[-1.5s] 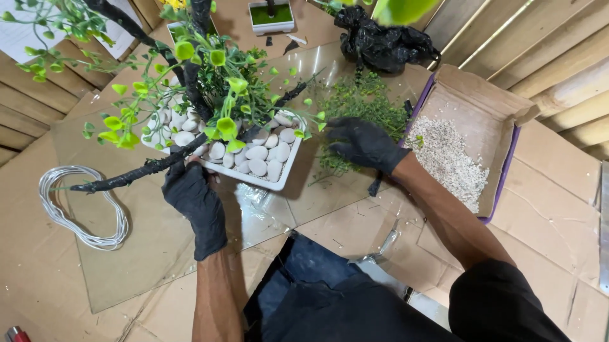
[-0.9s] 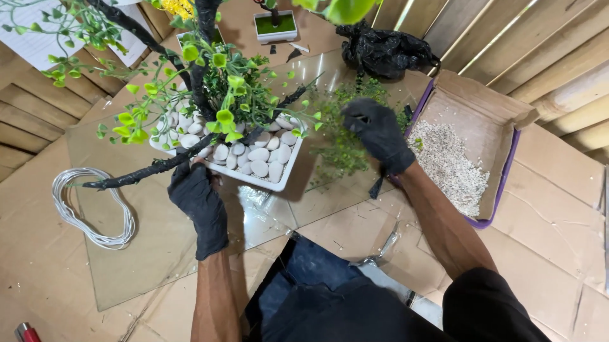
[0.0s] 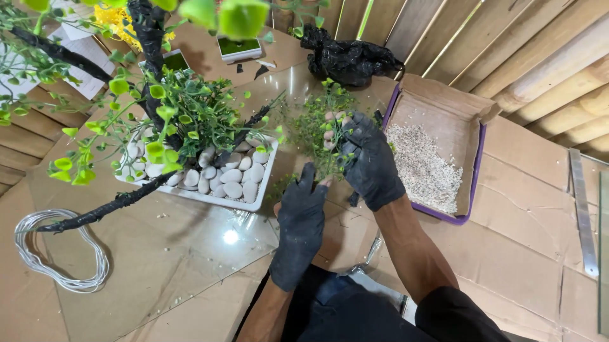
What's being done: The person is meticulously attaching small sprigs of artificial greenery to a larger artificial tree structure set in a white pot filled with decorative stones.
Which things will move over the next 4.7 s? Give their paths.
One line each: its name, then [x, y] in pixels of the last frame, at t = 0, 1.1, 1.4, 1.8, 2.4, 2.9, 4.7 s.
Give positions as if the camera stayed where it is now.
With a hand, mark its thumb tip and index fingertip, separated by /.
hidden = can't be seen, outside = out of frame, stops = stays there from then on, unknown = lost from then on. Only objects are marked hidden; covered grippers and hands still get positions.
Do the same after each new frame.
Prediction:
green artificial leaf sprig: [333, 106] [292, 141] [285, 135] [286, 134] [327, 126] [326, 119] [257, 85]
small clump of artificial greenery: [284, 188] [305, 187] stops
large bunch of artificial greenery: [319, 128] [335, 125] stops
left hand: [318, 194]/[320, 174] [307, 182]/[297, 168] [288, 180]/[274, 168] [263, 198]/[270, 178] [294, 191]/[290, 172] [305, 179]/[294, 165] [228, 151]/[264, 136]
right hand: [344, 120]/[335, 113] [318, 164]/[331, 133] [338, 151]/[341, 130] [293, 164]/[296, 146] [304, 147]/[309, 152] [306, 158]/[309, 158] [272, 105]/[261, 102]

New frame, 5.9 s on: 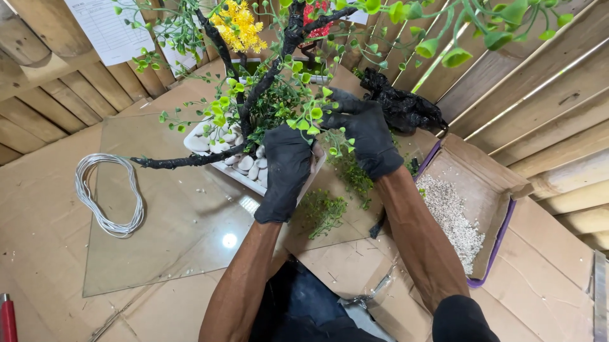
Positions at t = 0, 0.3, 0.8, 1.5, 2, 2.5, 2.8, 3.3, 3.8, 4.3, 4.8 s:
left hand: [299, 152]/[321, 146] [302, 152]/[319, 143] [307, 158]/[315, 146] [313, 159]/[309, 150] [315, 154]/[307, 151] [315, 148]/[307, 153] [315, 144]/[308, 154] [312, 141]/[307, 154] [316, 142]/[313, 149] [312, 132]/[312, 135] [309, 152]/[309, 150]
right hand: [310, 120]/[316, 107] [316, 117]/[323, 100] [308, 115]/[317, 109] [330, 87]/[327, 92] [322, 97]/[318, 95] [314, 104]/[313, 98] [309, 112]/[312, 103] [342, 100]/[334, 91] [323, 97]/[321, 105] [332, 92]/[321, 93] [367, 133]/[360, 125]

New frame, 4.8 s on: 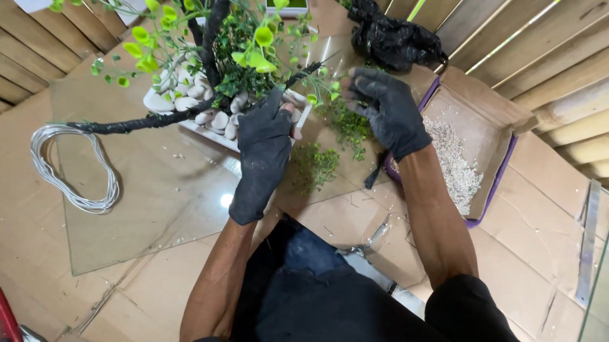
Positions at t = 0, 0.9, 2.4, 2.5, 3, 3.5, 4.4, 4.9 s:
green artificial leaf sprig: hidden [311, 178] [364, 188] [359, 192] [374, 162] [362, 124] [377, 118] [379, 28]
left hand: [294, 109]/[294, 107] [298, 200]/[292, 200] [304, 178]/[307, 165] [308, 178]/[303, 167] [324, 169]/[313, 159] [313, 142]/[307, 136] [284, 129]/[293, 123] [275, 83]/[291, 75]
right hand: [360, 81]/[351, 71] [319, 189]/[316, 179] [357, 158]/[356, 157] [354, 164]/[352, 164] [367, 139]/[353, 137] [309, 147]/[314, 137] [329, 116]/[334, 112] [332, 53]/[338, 30]

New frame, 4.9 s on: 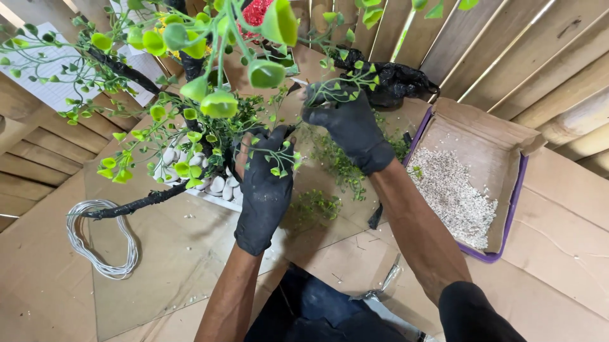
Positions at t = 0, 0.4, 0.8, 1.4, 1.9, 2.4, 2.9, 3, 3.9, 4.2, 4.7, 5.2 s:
green artificial leaf sprig: [341, 84] [325, 77] [326, 72] [306, 74] [304, 70] [302, 70] [303, 70] [302, 70] [307, 72] [311, 72] [322, 79] [323, 93]
left hand: [259, 141]/[274, 131] [274, 145]/[277, 132] [289, 156]/[277, 136] [294, 148]/[278, 125] [284, 158]/[275, 133] [280, 157]/[274, 132] [275, 158]/[274, 135] [273, 156]/[274, 134] [290, 149]/[288, 130] [295, 149]/[290, 137] [300, 142]/[284, 136] [280, 142]/[273, 134]
right hand: [302, 111]/[303, 91] [291, 118]/[295, 110] [290, 115]/[292, 105] [284, 116]/[285, 105] [286, 108]/[291, 106] [285, 113]/[291, 114] [284, 114]/[291, 118] [286, 115]/[292, 118] [290, 114]/[295, 117] [289, 116]/[295, 120] [291, 113]/[295, 114] [297, 117]/[297, 115]

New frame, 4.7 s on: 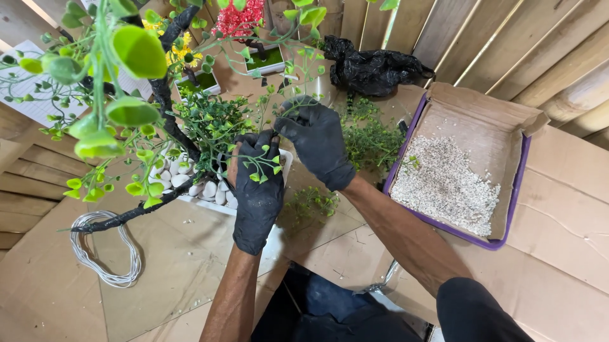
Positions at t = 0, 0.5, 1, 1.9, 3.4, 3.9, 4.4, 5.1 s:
green artificial leaf sprig: [303, 76] [304, 90] [295, 72] [285, 77] hidden hidden [300, 78] [300, 78]
green artificial leaf sprig: hidden hidden hidden hidden [312, 221] [308, 224] [339, 197] [350, 173]
small clump of artificial greenery: [314, 203] [314, 203] [314, 203] [314, 203] [321, 203] [334, 179] hidden hidden
left hand: [288, 142]/[272, 136] [267, 143]/[261, 135] [283, 141]/[272, 135] [282, 158]/[269, 134] [270, 251]/[268, 240] [288, 243]/[276, 247] [302, 236]/[286, 233] [317, 200]/[295, 197]
right hand: [275, 113]/[279, 113] [280, 117]/[281, 114] [277, 113]/[281, 116] [289, 97]/[288, 95] [338, 207]/[337, 202] [345, 194]/[348, 186] [305, 240]/[311, 228] [305, 200]/[312, 204]

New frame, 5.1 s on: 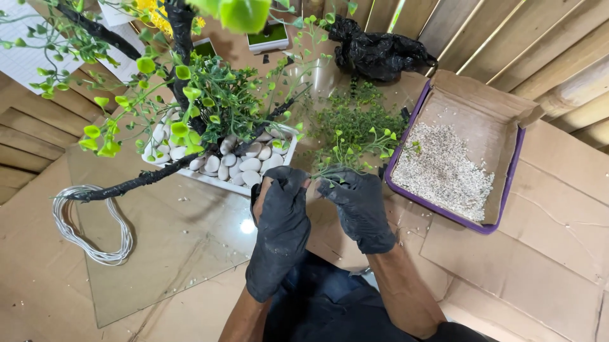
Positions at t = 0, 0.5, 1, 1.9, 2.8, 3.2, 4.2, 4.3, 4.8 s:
green artificial leaf sprig: [357, 150] [357, 131] [360, 114] [351, 105] [345, 96] [344, 96] [351, 93] [352, 92] [349, 85]
left hand: [321, 177]/[299, 174] [313, 155]/[292, 148] [304, 132]/[280, 121] [287, 131]/[278, 106] [287, 135]/[277, 111] [286, 133]/[275, 109] [289, 123]/[285, 101] [285, 127]/[286, 104] [290, 121]/[289, 104]
right hand: [312, 175]/[318, 180] [310, 143]/[316, 148] [313, 101]/[314, 101] [301, 95]/[305, 104] [305, 94]/[306, 100] [306, 94]/[308, 100] [301, 93]/[302, 103] [299, 92]/[300, 103] [302, 96]/[304, 101]

